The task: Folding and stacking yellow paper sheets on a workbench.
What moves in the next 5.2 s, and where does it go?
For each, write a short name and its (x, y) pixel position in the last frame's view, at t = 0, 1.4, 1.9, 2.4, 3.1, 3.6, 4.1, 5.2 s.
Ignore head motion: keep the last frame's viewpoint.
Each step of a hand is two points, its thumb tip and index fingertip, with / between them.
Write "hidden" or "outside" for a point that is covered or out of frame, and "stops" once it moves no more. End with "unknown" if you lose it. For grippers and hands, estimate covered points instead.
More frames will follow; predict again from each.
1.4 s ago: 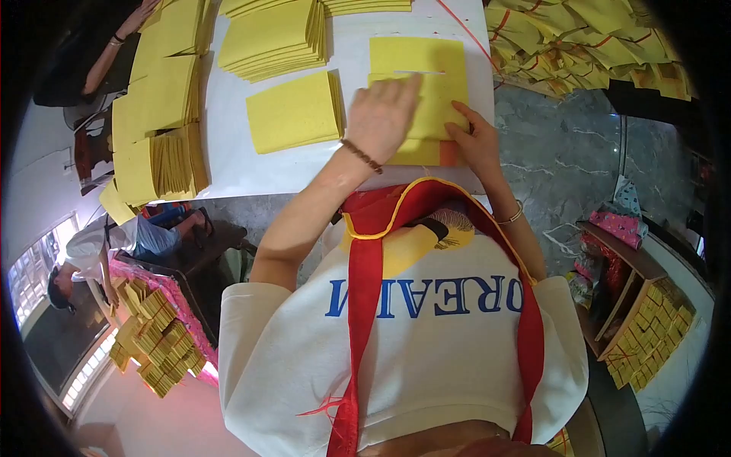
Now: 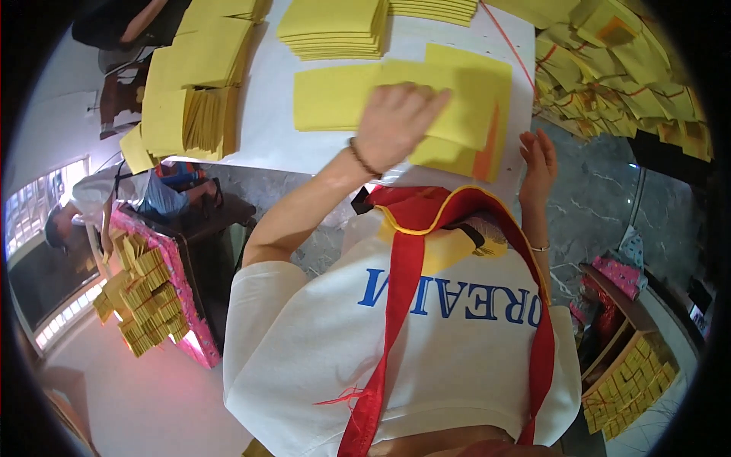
yellow paper sheet with silver foil: (437, 105) (336, 94) stops
yellow paper sheet with silver foil: (471, 66) (463, 114) (462, 108) (463, 110) (470, 130) (475, 121) (468, 118) (464, 116)
left hand: (422, 124)/(442, 95) (447, 170)/(459, 156) (453, 154)/(451, 151) (453, 143)/(450, 143) (420, 133)/(441, 118) (438, 122)/(427, 120) (436, 118)/(423, 87) (472, 142)/(481, 113)
right hand: (536, 143)/(536, 129) (492, 145)/(496, 131) (494, 145)/(496, 131) (488, 157)/(490, 143) (503, 159)/(505, 141) (489, 150)/(492, 134) (493, 137)/(501, 120) (477, 139)/(493, 112)

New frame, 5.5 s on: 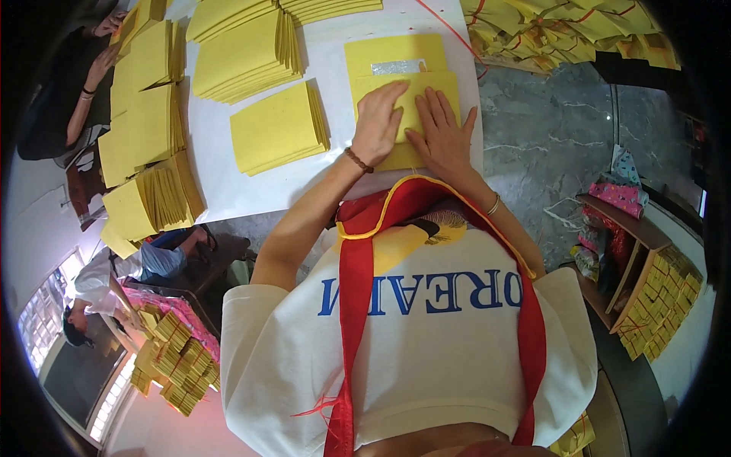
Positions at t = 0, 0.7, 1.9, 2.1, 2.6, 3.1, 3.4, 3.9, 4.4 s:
yellow paper sheet with silver foil: (407, 103) (413, 100) (280, 119) (277, 120) (270, 121) stops
yellow paper sheet with silver foil: (396, 56) (396, 56) (396, 56) (396, 56) (396, 56) (396, 56) (400, 100) stops
left hand: (403, 117)/(406, 87) (404, 125)/(414, 101) (280, 151)/(278, 120) (277, 158)/(275, 123) (362, 164)/(357, 126) (373, 155)/(367, 119) (408, 168)/(413, 134) (407, 149)/(407, 144) (407, 142)/(404, 139)
right hand: (411, 130)/(421, 97) (490, 108)/(486, 94) (466, 113)/(463, 101) (463, 114)/(459, 101) (462, 120)/(457, 107) (460, 123)/(457, 109) (446, 133)/(442, 121) (447, 128)/(443, 122) (450, 124)/(443, 120)

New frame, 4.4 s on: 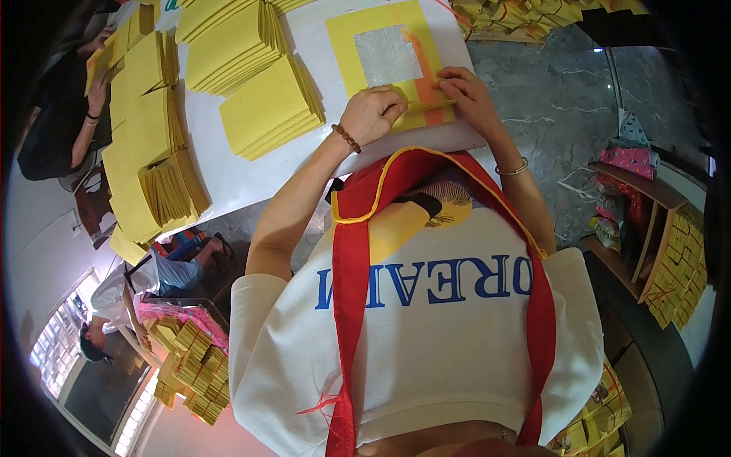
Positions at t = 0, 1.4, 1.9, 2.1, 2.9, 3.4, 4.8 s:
yellow paper sheet with silver foil: (387, 64) (399, 93) (400, 74) (400, 72) (395, 69) (392, 70) (411, 60)
left hand: (403, 106)/(400, 106) (361, 126)/(373, 109) (367, 84)/(356, 88) (367, 79)/(356, 85) (410, 83)/(403, 49) (394, 93)/(390, 63) (394, 78)/(400, 47)
right hand: (444, 85)/(436, 83) (442, 125)/(434, 113) (433, 87)/(435, 59) (433, 83)/(433, 62) (425, 84)/(429, 63) (393, 98)/(393, 64) (498, 45)/(494, 30)

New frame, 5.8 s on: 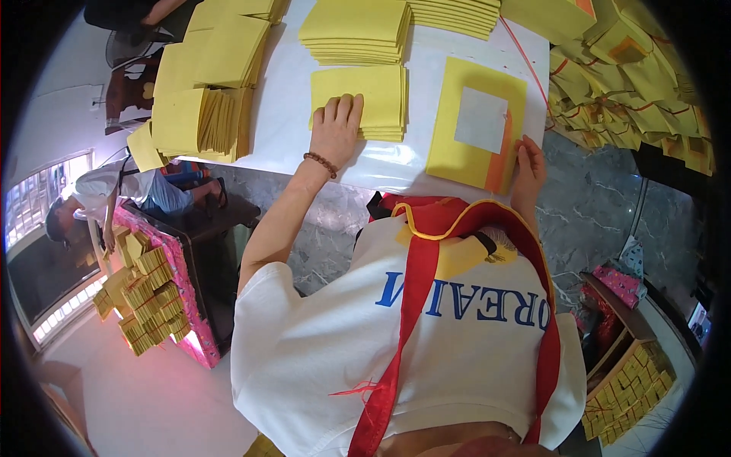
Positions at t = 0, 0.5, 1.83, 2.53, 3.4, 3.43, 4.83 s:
yellow paper sheet with silver foil: (477, 125) (477, 125) (478, 120) (479, 118) (483, 139) (482, 138) (476, 134)
left hand: (351, 122)/(359, 96) (346, 130)/(353, 90) (465, 163)/(462, 160) (464, 153)/(462, 148) (446, 139)/(435, 142) (445, 140)/(435, 141) (485, 163)/(497, 135)
right hand: (523, 148)/(522, 137) (531, 153)/(530, 142) (509, 155)/(502, 154) (501, 168)/(502, 156) (499, 171)/(500, 160) (501, 167)/(505, 154) (492, 155)/(512, 136)

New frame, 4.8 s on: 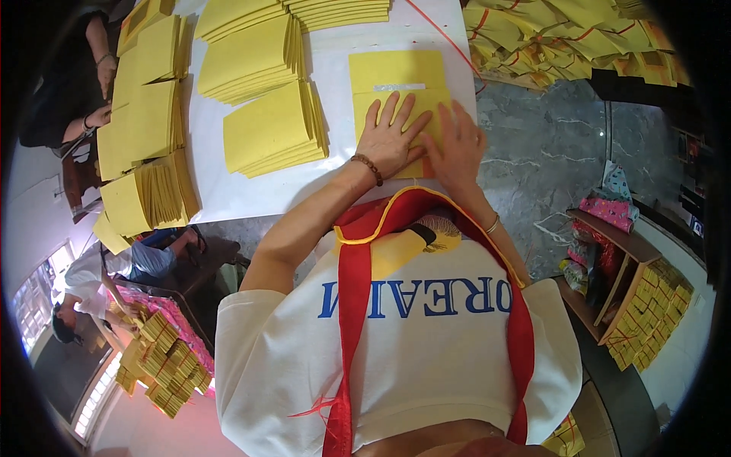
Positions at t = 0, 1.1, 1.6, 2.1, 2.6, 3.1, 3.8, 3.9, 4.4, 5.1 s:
yellow paper sheet with silver foil: (402, 120) (405, 118) (267, 125) (269, 122) (270, 121) (266, 117) stops
yellow paper sheet with silver foil: (397, 73) (397, 73) (397, 73) (397, 73) (397, 73) (397, 73) (400, 111) stops
left hand: (422, 146)/(426, 114) (404, 144)/(415, 118) (253, 150)/(260, 126) (268, 153)/(272, 125) (279, 168)/(276, 130) (264, 164)/(260, 127) (395, 175)/(405, 155) (396, 172)/(400, 157) (397, 153)/(394, 149) (391, 152)/(394, 148)
right hand: (425, 137)/(440, 110) (476, 106)/(481, 83) (473, 115)/(469, 101) (462, 122)/(459, 111) (452, 127)/(450, 116) (435, 130)/(434, 120) (445, 122)/(441, 112) (445, 122)/(441, 111) (451, 117)/(444, 109) (453, 116)/(446, 108)

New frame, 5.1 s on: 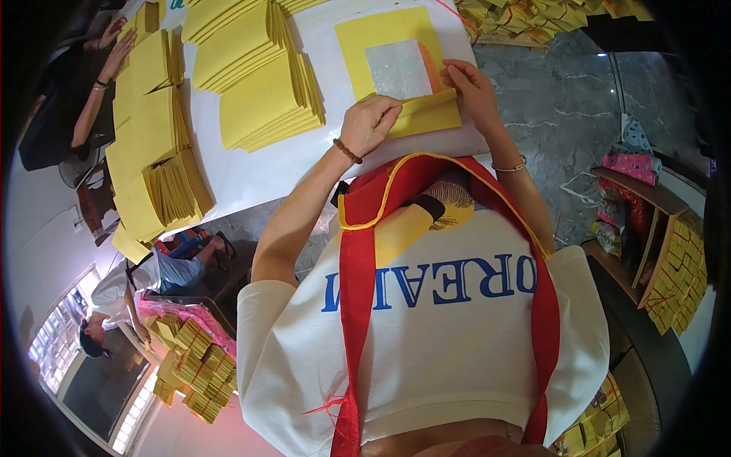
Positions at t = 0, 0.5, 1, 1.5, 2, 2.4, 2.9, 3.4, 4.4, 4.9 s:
yellow paper sheet with silver foil: (397, 71) (398, 69) (395, 70) (394, 68) (406, 74) (414, 107) (414, 84) (407, 78) (398, 86) (395, 80)
left hand: (395, 113)/(398, 109) (406, 135)/(416, 118) (406, 127)/(410, 111) (397, 117)/(402, 90) (375, 106)/(368, 71) (374, 134)/(391, 120) (379, 103)/(372, 101) (379, 92)/(364, 101) (412, 105)/(407, 73) (377, 93)/(369, 69)
right hand: (452, 68)/(443, 63) (462, 65)/(454, 54) (468, 75)/(460, 66) (441, 96)/(436, 70) (443, 92)/(436, 76) (449, 118)/(442, 97) (442, 100)/(441, 93) (439, 84)/(443, 64) (410, 100)/(411, 82) (389, 108)/(388, 75)

